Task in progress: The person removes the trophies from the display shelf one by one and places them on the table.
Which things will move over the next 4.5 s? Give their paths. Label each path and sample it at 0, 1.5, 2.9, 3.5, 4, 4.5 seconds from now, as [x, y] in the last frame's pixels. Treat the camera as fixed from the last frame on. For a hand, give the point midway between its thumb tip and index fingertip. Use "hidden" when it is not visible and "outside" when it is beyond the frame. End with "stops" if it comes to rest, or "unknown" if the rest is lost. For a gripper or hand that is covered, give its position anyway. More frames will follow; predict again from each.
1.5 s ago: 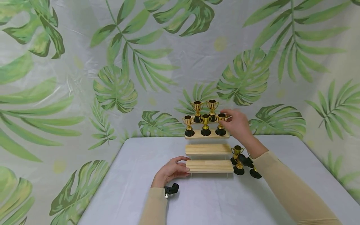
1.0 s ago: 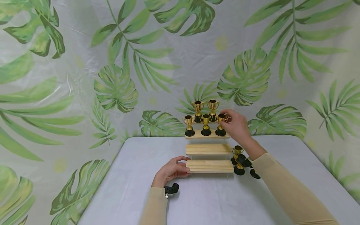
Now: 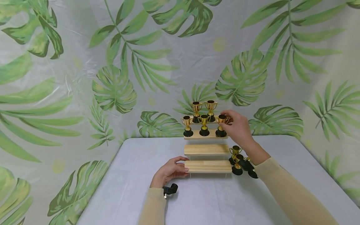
small gold trophy with black base: [221, 126] [238, 134] [253, 149] [255, 156] [255, 164] [252, 168]
right hand: [221, 119] [238, 129] [253, 146] [256, 152] [255, 159] [252, 162]

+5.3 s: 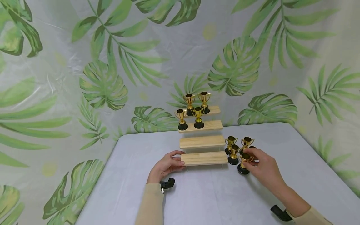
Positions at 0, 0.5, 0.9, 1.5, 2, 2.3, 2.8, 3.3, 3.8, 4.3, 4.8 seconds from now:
small gold trophy with black base: [245, 164] [244, 166] [245, 167] [246, 167] [246, 167] [241, 171] stops
right hand: [245, 157] [245, 159] [246, 160] [246, 160] [246, 158] [247, 156] [248, 150] [246, 146] [241, 139] [231, 132] [223, 125]

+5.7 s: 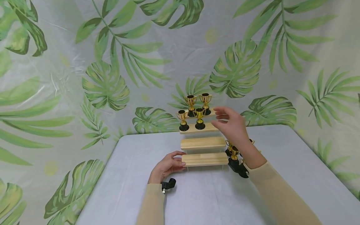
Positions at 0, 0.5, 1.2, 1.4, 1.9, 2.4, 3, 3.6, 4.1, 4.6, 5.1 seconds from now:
small gold trophy with black base: [200, 118] [200, 118] [200, 118] [200, 118] [199, 119] [200, 119] [200, 120] [203, 123] [207, 128] [216, 133] [226, 141]
right hand: [214, 116] [208, 111] [206, 110] [204, 110] [199, 112] [199, 112] [199, 114] [203, 118] [206, 122] [214, 127] [225, 136]

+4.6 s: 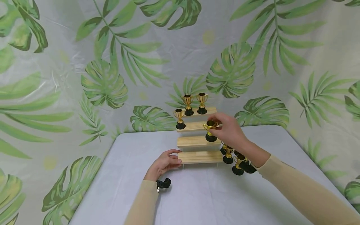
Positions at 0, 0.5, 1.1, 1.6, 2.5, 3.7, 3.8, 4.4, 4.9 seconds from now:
small gold trophy with black base: [211, 131] [221, 139] [226, 150] [227, 158] [227, 168] [228, 172] stops
right hand: [210, 125] [220, 134] [225, 145] [227, 153] [227, 162] [228, 165] [229, 166] [230, 165] [231, 160]

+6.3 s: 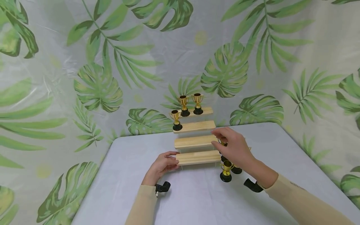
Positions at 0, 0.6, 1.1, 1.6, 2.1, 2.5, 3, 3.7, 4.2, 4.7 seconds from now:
right hand: [214, 138] [204, 129] [198, 122] [191, 116] [183, 114] [178, 113] [175, 114] [175, 115] [175, 114] [178, 114]

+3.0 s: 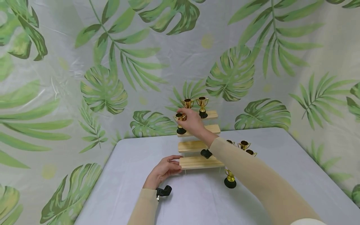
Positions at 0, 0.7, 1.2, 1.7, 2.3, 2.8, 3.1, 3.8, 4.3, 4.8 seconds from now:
small gold trophy with black base: [181, 124] [180, 123] [181, 124] [183, 123] [187, 126] [191, 131] [195, 136] [199, 147] [204, 154] [208, 161]
right hand: [179, 117] [179, 118] [179, 117] [182, 117] [186, 119] [190, 125] [193, 130] [198, 140] [203, 148] [207, 155]

